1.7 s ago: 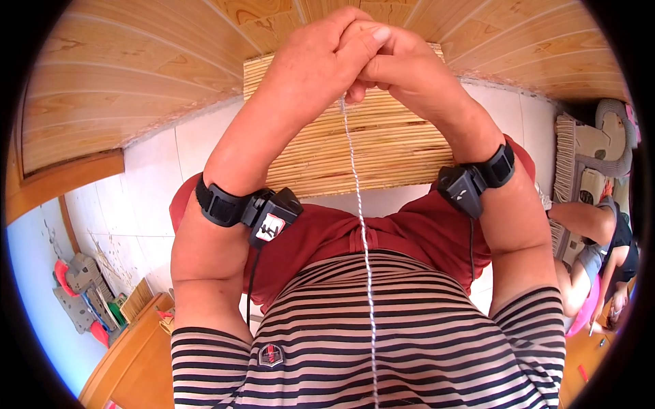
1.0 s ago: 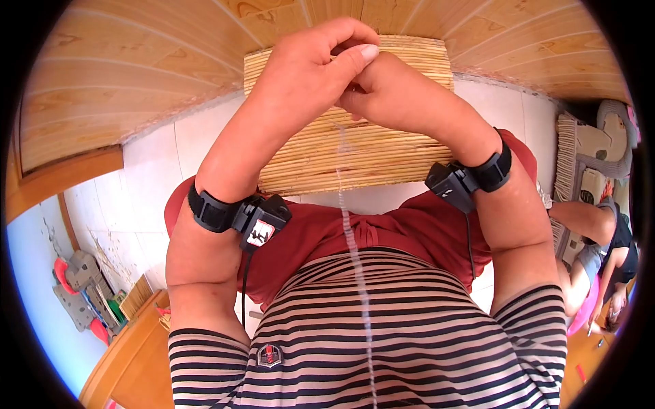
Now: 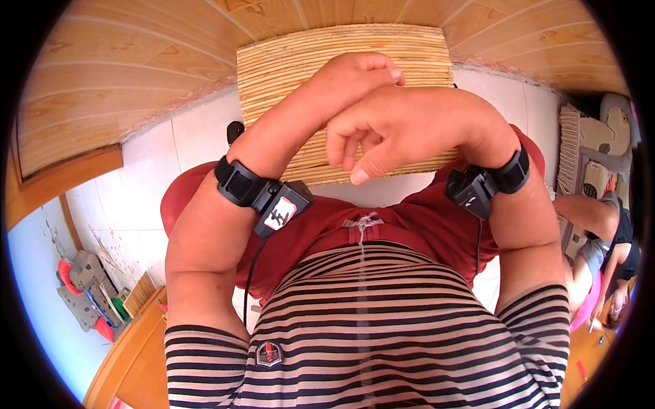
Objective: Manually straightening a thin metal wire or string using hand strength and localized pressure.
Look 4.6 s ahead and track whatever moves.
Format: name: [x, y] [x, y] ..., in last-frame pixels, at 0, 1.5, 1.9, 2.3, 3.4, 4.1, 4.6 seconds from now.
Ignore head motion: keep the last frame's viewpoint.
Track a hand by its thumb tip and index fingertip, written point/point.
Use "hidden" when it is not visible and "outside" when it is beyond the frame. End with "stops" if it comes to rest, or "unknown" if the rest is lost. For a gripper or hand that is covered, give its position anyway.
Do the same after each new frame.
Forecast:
left hand: [397, 71]/[400, 83] [407, 108]/[409, 116] [391, 61]/[400, 79] [360, 109]/[350, 115] [350, 109]/[342, 106] [350, 110]/[343, 109] [357, 121]/[354, 121]
right hand: [361, 174]/[354, 161] [342, 145]/[344, 152] [335, 65]/[338, 95] [326, 136]/[334, 145] [366, 121]/[370, 113] [368, 116]/[376, 112] [373, 118]/[377, 108]

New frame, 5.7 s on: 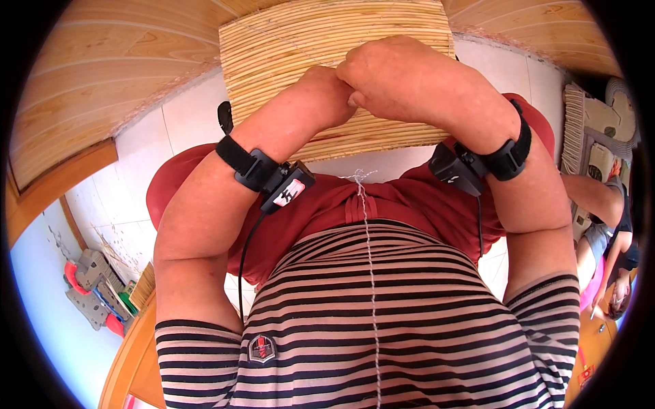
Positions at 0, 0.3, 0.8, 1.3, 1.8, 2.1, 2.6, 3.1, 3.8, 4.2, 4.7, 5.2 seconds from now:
thin white twisted string: [372, 286] [372, 286] [372, 286] [372, 286] [372, 286] [372, 286] [372, 286] [372, 286] [366, 29] outside outside hidden
left hand: [356, 93]/[354, 90] [359, 95]/[356, 93] [360, 92]/[359, 91] [370, 86]/[366, 88] [372, 97]/[375, 91] [372, 95]/[375, 89] [386, 50]/[389, 46] [406, 145]/[413, 135] unknown
right hand: [363, 92]/[363, 79] [365, 94]/[366, 82] [365, 95]/[366, 83] [367, 104]/[369, 88] [366, 100]/[363, 80] [360, 99]/[357, 81] [338, 40]/[343, 30] [289, 53]/[295, 85] [307, 50]/[309, 96] outside outside outside

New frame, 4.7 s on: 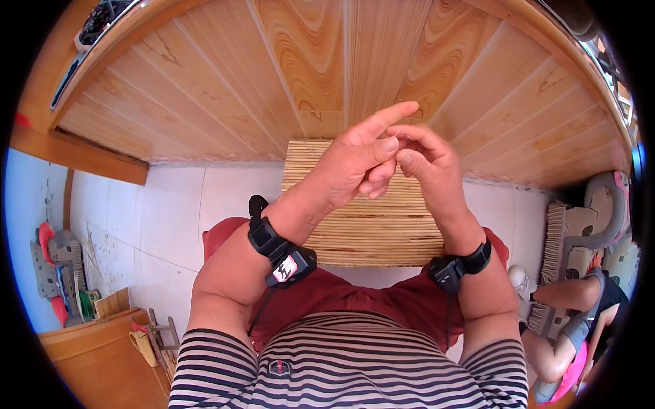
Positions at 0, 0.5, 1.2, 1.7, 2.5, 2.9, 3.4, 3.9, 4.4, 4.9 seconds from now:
thin white twisted string: [396, 151] hidden hidden [394, 143] [399, 143] [377, 182] [379, 147] [376, 179] [378, 190] [377, 189]
left hand: [394, 133]/[408, 109] [396, 142]/[396, 130] [388, 123]/[391, 135] [391, 134]/[393, 142] [397, 142]/[400, 153] [400, 145]/[404, 147] [395, 145]/[397, 153] [392, 145]/[398, 170] [405, 154]/[408, 166] [399, 151]/[401, 158]
right hand: [397, 148]/[391, 132] [404, 136]/[406, 154] [396, 135]/[381, 119] [418, 119]/[404, 118] [446, 116]/[442, 126] [436, 118]/[436, 131] [408, 131]/[401, 140] [409, 146]/[383, 141] [408, 131]/[401, 141] [403, 133]/[405, 148]

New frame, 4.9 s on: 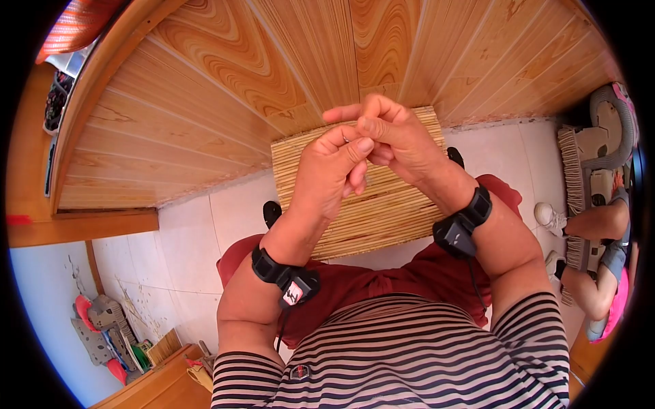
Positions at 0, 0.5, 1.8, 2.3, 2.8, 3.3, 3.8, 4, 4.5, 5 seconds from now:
thin white twisted string: [367, 172] [361, 156] [362, 160] [359, 160] [362, 156] [363, 158] [366, 177] stops
left hand: [366, 132]/[372, 139] [347, 123]/[359, 137] [357, 125]/[366, 129] [346, 124]/[364, 124] [349, 123]/[363, 129] [356, 126]/[370, 128] [360, 128]/[371, 136] stops
right hand: [361, 112]/[371, 127] [367, 107]/[337, 118] [358, 112]/[356, 119] [357, 118]/[332, 122] [358, 112]/[340, 113] [359, 113]/[351, 123] [356, 118]/[357, 130] [354, 120]/[355, 131] [349, 120]/[345, 130] [348, 124]/[339, 136]

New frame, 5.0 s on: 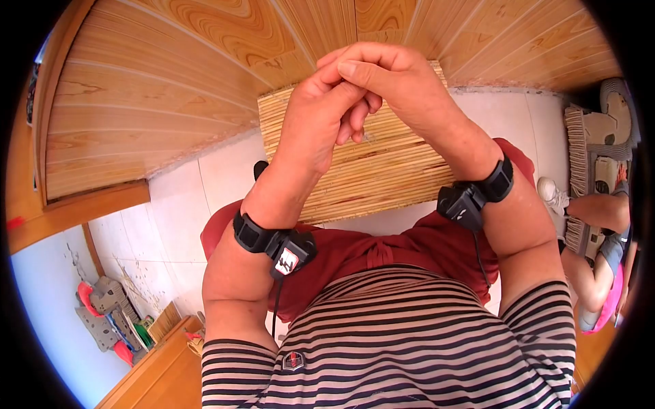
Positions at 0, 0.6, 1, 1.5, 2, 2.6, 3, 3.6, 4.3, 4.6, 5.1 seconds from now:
left hand: [360, 71]/[374, 77] [357, 70]/[372, 77] [361, 73]/[373, 86] [362, 74]/[374, 88] [362, 74]/[374, 86] [362, 74]/[376, 81] [362, 75]/[375, 83] [359, 81]/[372, 88] stops
right hand: [343, 61]/[332, 78] [342, 61]/[332, 76] [341, 65]/[333, 83] [340, 72]/[338, 91] [339, 73]/[335, 91] [340, 73]/[337, 92] [339, 74]/[331, 88] [342, 83]/[339, 95] [344, 85]/[343, 94] stops

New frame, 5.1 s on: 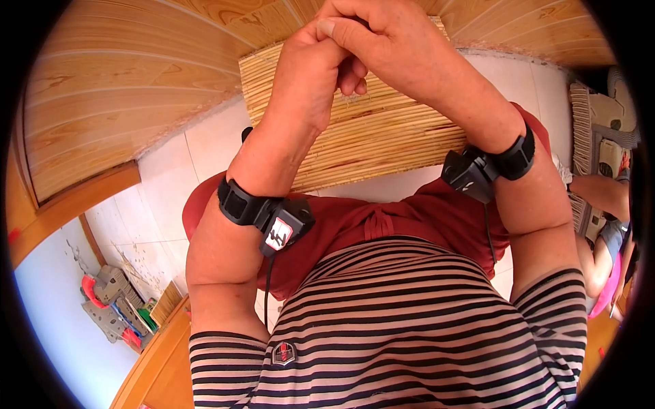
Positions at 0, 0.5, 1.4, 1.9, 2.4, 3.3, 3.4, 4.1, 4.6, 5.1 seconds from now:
left hand: [349, 27]/[364, 34] [349, 35]/[361, 41] [348, 37]/[358, 44] [358, 48]/[369, 50] [366, 61]/[378, 56] [372, 60]/[382, 58] [372, 59]/[382, 58] [373, 58]/[384, 61] [377, 57]/[386, 63] [379, 58]/[387, 66]
right hand: [330, 19]/[331, 33] [339, 26]/[346, 34] [341, 27]/[350, 34] [352, 40]/[361, 42] [364, 53]/[368, 48] [371, 66]/[376, 53] [370, 66]/[374, 53] [373, 69]/[376, 55] [373, 64]/[376, 58] [373, 64]/[378, 59]

